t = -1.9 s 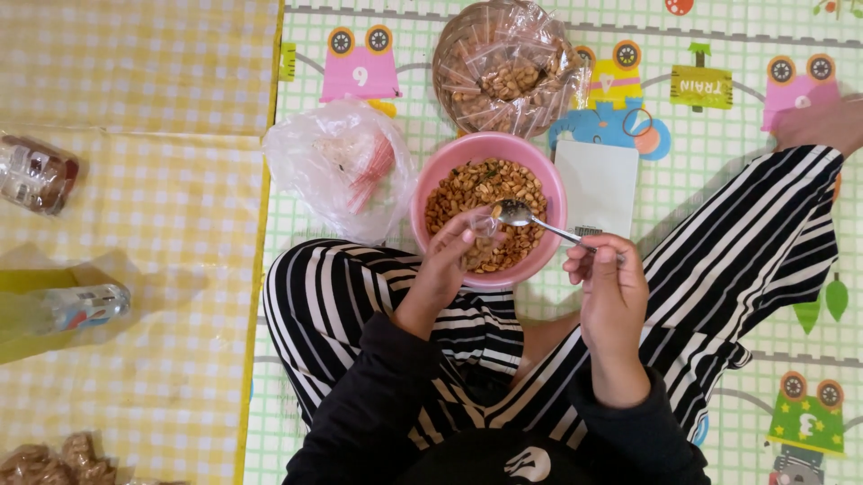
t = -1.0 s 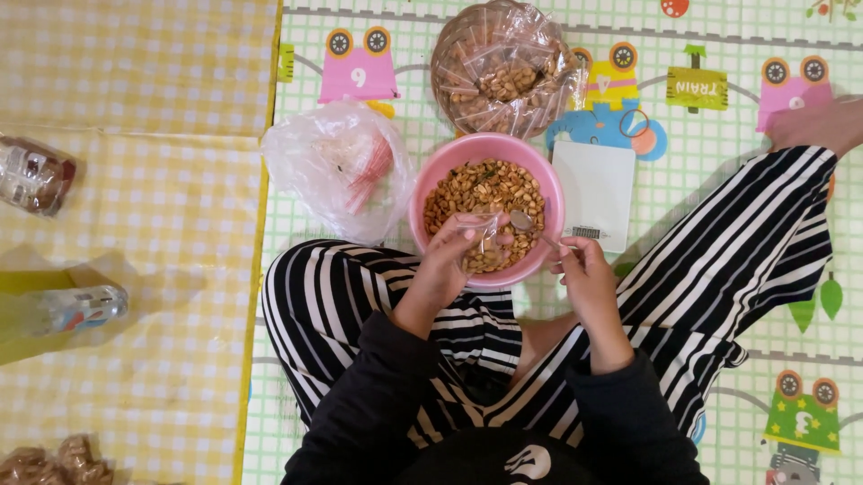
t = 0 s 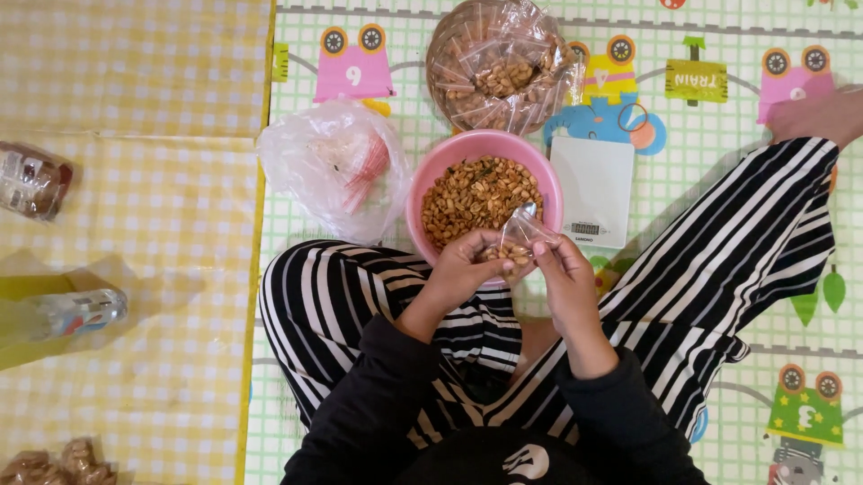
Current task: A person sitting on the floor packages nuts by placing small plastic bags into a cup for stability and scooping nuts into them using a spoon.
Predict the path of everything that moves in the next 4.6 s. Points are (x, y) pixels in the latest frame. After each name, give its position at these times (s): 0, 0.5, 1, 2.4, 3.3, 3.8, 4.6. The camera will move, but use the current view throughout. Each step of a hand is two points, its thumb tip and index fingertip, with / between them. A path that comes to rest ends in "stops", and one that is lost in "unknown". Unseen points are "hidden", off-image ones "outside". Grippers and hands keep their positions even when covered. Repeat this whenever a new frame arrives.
small clear plastic bag of nuts: (518, 242) (514, 243) (515, 254) (513, 254) (515, 260) (630, 190) (592, 181)
left hand: (515, 266)/(511, 236) (518, 278)/(510, 245) (518, 271)/(512, 255) (512, 264)/(513, 255) (516, 269)/(515, 258) (515, 268)/(513, 246) (509, 260)/(509, 241)
right hand: (537, 240)/(528, 241) (523, 248)/(524, 238) (513, 249)/(516, 237) (513, 247)/(515, 236) (514, 248)/(518, 240) (648, 179)/(650, 182) (614, 171)/(620, 172)

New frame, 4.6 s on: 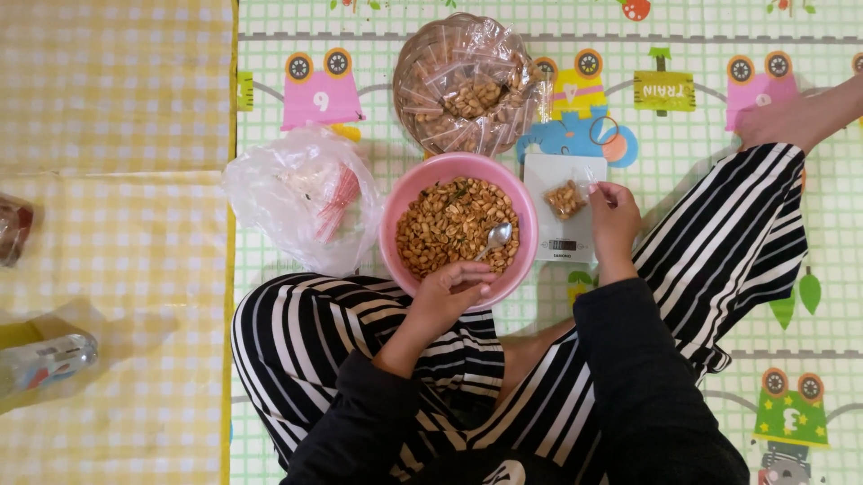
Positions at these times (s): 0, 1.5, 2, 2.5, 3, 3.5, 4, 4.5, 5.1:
metal spoon: (483, 252) (483, 252) (483, 252) (483, 252) (483, 252) (483, 252) (497, 259) (511, 265) (495, 272)
small clear plastic bag of nuts: (572, 195) (572, 194) (572, 194) (589, 195) (463, 258) (439, 262) (429, 259) (436, 252) (438, 253)
left hand: (490, 287)/(489, 266) (470, 270)/(471, 253) (470, 269)/(472, 254) (472, 269)/(473, 254) (460, 267)/(451, 225) (420, 256)/(438, 225) (409, 259)/(440, 224) (425, 254)/(441, 226) (427, 257)/(444, 226)
right hand: (593, 185)/(599, 185) (632, 192)/(631, 186) (599, 199)/(607, 196) (595, 201)/(602, 197) (475, 270)/(481, 254) (469, 277)/(472, 265) (480, 256)/(474, 254) (522, 274)/(519, 264) (523, 260)/(502, 259)

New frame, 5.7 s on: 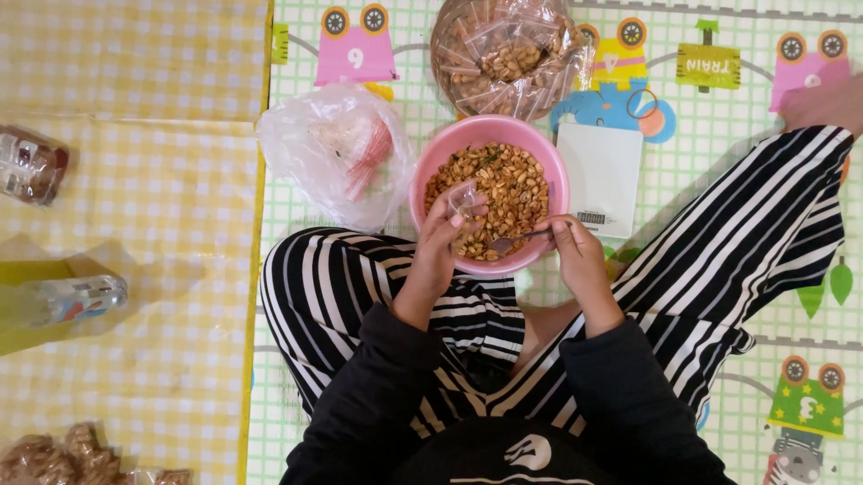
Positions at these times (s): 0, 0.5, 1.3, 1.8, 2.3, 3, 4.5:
metal spoon: (531, 236) (539, 237) (537, 209) (553, 223) (545, 222) stops
small clear plastic bag of nuts: (465, 213) (466, 215) (484, 237) (475, 227) (494, 220) (511, 229) (595, 176)
left hand: (459, 216)/(471, 184) (460, 216)/(473, 187) (473, 228)/(503, 208) (442, 203)/(482, 205) (495, 232)/(495, 210) (517, 252)/(513, 225) (505, 237)/(500, 213)
right hand: (558, 219)/(539, 224) (575, 215)/(558, 227) (593, 209)/(563, 209) (587, 215)/(571, 216) (574, 216)/(568, 214) (563, 230)/(568, 204) (607, 166)/(620, 172)

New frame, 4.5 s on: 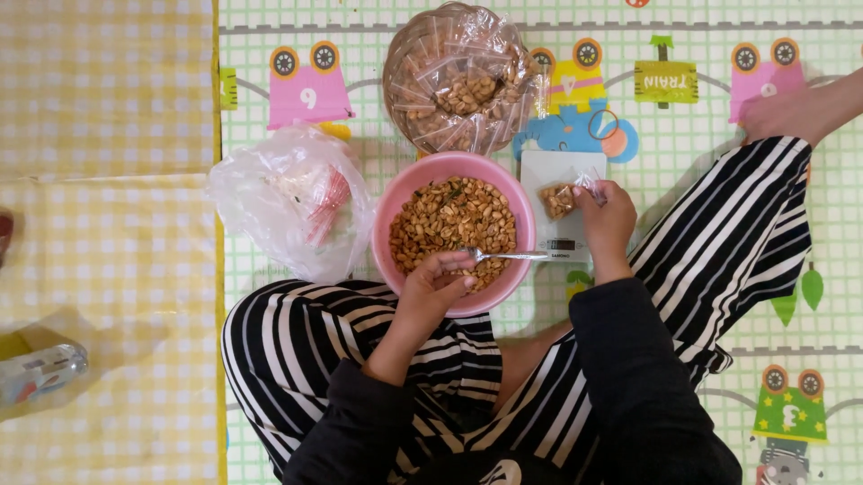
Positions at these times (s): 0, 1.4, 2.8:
small clear plastic bag of nuts: (565, 197) (568, 193) (491, 271)
left hand: (473, 280)/(467, 253) (421, 251)/(423, 241) (495, 313)/(488, 286)
right hand: (575, 188)/(588, 192) (628, 190)/(630, 185) (512, 273)/(527, 240)

